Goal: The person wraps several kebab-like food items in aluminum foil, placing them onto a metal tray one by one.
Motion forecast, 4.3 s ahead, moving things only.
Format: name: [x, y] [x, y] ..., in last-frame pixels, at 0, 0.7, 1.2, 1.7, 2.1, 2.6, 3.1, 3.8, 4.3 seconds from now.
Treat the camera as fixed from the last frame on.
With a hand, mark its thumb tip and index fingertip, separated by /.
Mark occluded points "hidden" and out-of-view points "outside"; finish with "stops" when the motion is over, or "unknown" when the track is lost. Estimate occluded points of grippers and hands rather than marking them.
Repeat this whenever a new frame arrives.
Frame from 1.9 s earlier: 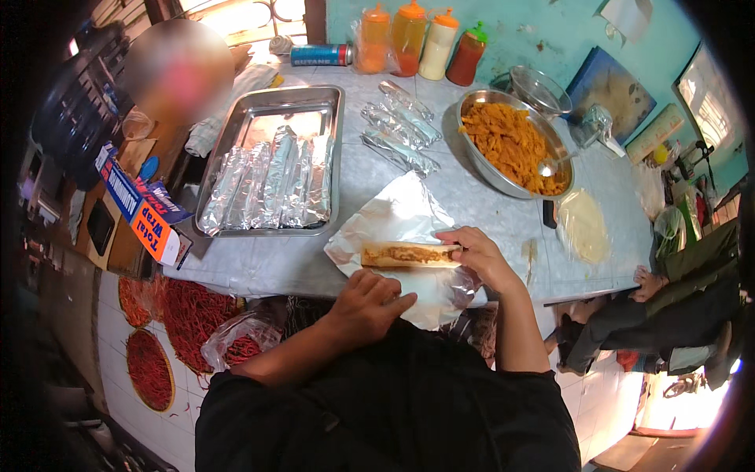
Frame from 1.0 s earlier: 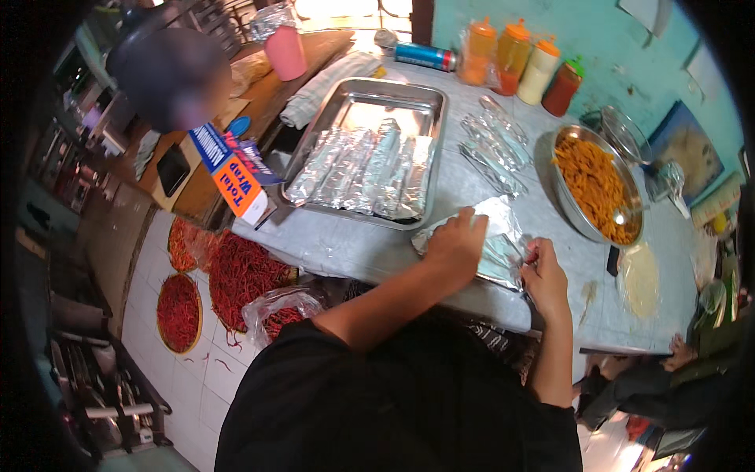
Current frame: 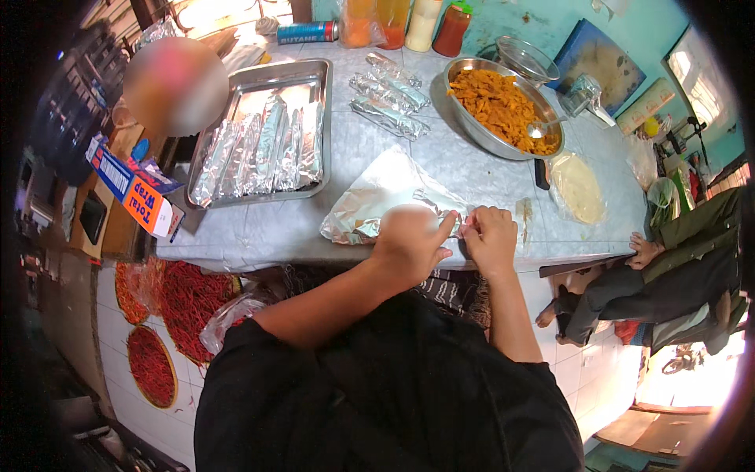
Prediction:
kebab roll in aluminum foil: [422, 227] [420, 216] [410, 219] [383, 226] [353, 249] [362, 253] [361, 234] [357, 211] [355, 207]
left hand: [445, 252]/[451, 214] [449, 257]/[443, 219] [438, 246]/[437, 193] [372, 286]/[372, 274] [318, 245]/[320, 241] [337, 260]/[333, 244] [346, 239]/[340, 229] [359, 224]/[353, 216] [354, 214]/[346, 210]
right hand: [467, 229]/[472, 225] [463, 221]/[451, 211] [445, 236]/[453, 215] [414, 244]/[422, 221] [390, 253]/[397, 228] [387, 255]/[394, 229] [383, 218]/[395, 215] [361, 208]/[373, 206] [364, 210]/[367, 204]

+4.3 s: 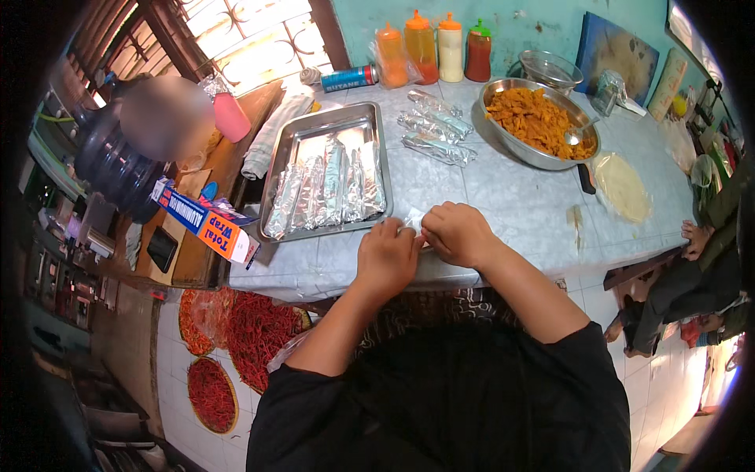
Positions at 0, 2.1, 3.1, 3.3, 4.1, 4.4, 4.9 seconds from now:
kebab roll in aluminum foil: [418, 231] [550, 202] stops
rectangular metal tray: [327, 170] [347, 215] [353, 215] [353, 215] [351, 212] [358, 213] [356, 224]
aluminum foil box: [205, 222] [205, 222] [192, 220] [186, 234] [183, 239] stops
left hand: [417, 240]/[410, 238] [357, 283]/[368, 300] [222, 279]/[228, 263] [213, 297]/[215, 282] [338, 293]/[349, 299] [292, 294]/[299, 301] [270, 255]/[260, 242]

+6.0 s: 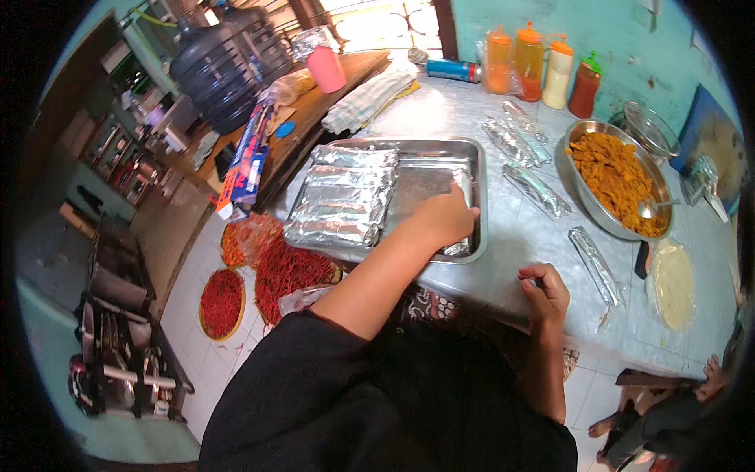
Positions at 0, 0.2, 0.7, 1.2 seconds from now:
foil-wrapped roll: [333, 232] [333, 232] [360, 223] [442, 216]
left hand: [473, 211]/[447, 188] [438, 220]/[429, 185] [349, 246]/[358, 212] [454, 199]/[431, 181]
right hand: [524, 283]/[523, 276] [525, 290]/[524, 284] [520, 298]/[519, 290] [521, 301]/[521, 293]

